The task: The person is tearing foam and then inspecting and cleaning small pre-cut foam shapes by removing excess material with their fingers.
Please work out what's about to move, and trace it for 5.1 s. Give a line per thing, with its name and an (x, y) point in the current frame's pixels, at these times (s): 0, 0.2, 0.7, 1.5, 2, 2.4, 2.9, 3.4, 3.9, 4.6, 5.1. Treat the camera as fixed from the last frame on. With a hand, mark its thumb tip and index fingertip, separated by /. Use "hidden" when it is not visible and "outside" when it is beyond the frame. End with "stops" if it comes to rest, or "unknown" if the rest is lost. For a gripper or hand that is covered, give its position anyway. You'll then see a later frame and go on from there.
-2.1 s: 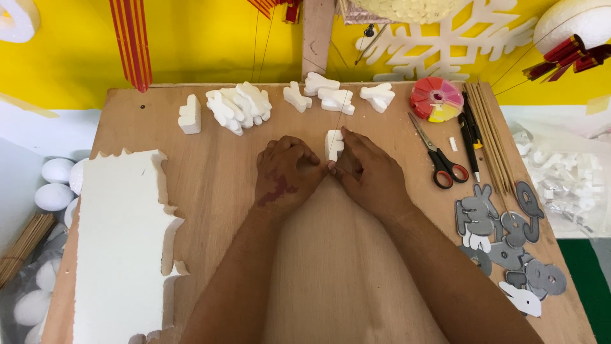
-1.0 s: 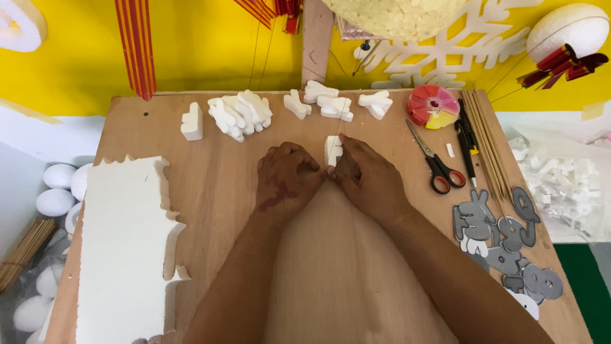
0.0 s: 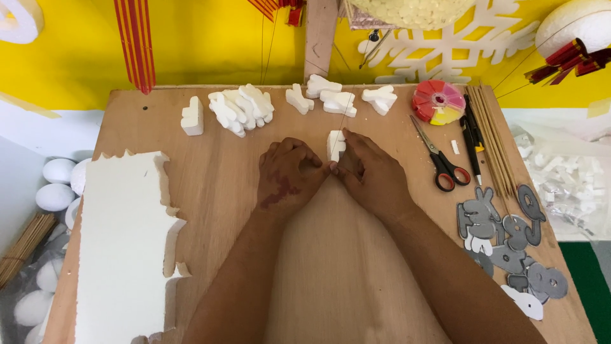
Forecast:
small white foam letter shape: (335, 145) (335, 146) (336, 146) (336, 145) (336, 144) (336, 143) (336, 142) (336, 141) (337, 141) (338, 140) (358, 141)
thin speckled foam slice: hidden hidden hidden hidden hidden hidden hidden hidden (319, 150) (319, 151) (306, 160)
left hand: (329, 164)/(320, 166) (314, 164)/(317, 164) (298, 160)/(310, 160) (301, 160)/(310, 163) (301, 161)/(310, 164) (301, 160)/(311, 162) (301, 160)/(310, 164) (301, 160)/(311, 162) (302, 161)/(311, 163) (307, 153)/(311, 142) (294, 161)/(300, 156)
right hand: (341, 168)/(344, 131) (340, 168)/(345, 131) (340, 165)/(346, 130) (339, 164)/(346, 129) (340, 164)/(346, 129) (337, 165)/(345, 130) (340, 163)/(347, 127) (338, 163)/(346, 128) (340, 161)/(345, 126) (338, 163)/(347, 127) (351, 162)/(372, 126)

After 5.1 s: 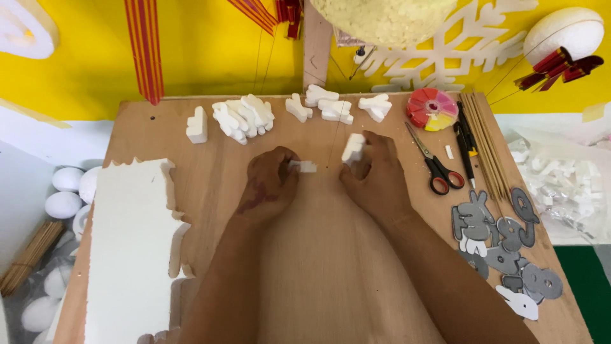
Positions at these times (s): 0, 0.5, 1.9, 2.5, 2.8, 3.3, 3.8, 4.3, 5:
small white foam letter shape: (353, 148) (338, 220) (334, 206) (338, 203) (338, 207) (338, 209) (333, 214) (333, 214) (346, 200)
thin speckled foam slice: (304, 166) (296, 227) stops
left hand: (293, 168)/(298, 163) (334, 246)/(334, 200) (333, 211)/(332, 183) (323, 201)/(321, 181) (324, 201)/(320, 192) (322, 199)/(316, 197) (318, 195)/(315, 194) (316, 195)/(313, 189) (326, 207)/(331, 181)
right hand: (347, 168)/(366, 133) (358, 215)/(331, 208) (346, 217)/(354, 193) (367, 210)/(359, 197) (363, 207)/(357, 195) (357, 209)/(353, 197) (352, 227)/(357, 218) (375, 204)/(358, 212) (366, 199)/(348, 207)

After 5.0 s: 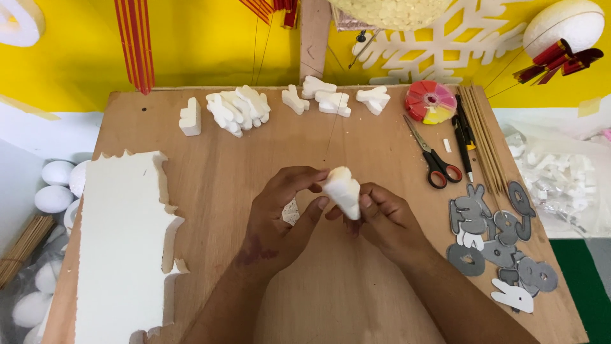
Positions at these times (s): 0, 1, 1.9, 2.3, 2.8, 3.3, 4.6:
small white foam letter shape: (343, 192) (338, 197) (347, 201) (359, 197) (355, 192) (354, 190) (341, 155)
left hand: (322, 199)/(328, 173) (317, 200)/(328, 181) (327, 206)/(328, 184) (341, 217)/(344, 196) (349, 219)/(343, 194) (344, 211)/(340, 194) (293, 152)/(298, 138)
right hand: (363, 192)/(344, 200) (351, 216)/(349, 205) (372, 195)/(348, 190) (375, 191)/(355, 169) (369, 202)/(358, 160) (371, 192)/(357, 164) (341, 176)/(343, 133)

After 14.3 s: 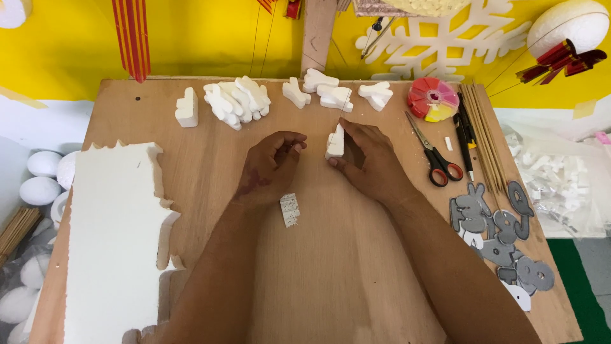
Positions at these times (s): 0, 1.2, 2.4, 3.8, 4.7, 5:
small white foam letter shape: (335, 141) (335, 141) (335, 141) (335, 140) (359, 177) (353, 189)
left hand: (294, 147)/(304, 140) (295, 146)/(305, 139) (295, 147)/(305, 140) (296, 147)/(305, 139) (331, 203)/(330, 183) (335, 200)/(337, 190)
right hand: (333, 161)/(340, 119) (333, 158)/(341, 118) (333, 158)/(341, 118) (334, 158)/(344, 118) (358, 194)/(353, 157) (353, 207)/(347, 173)

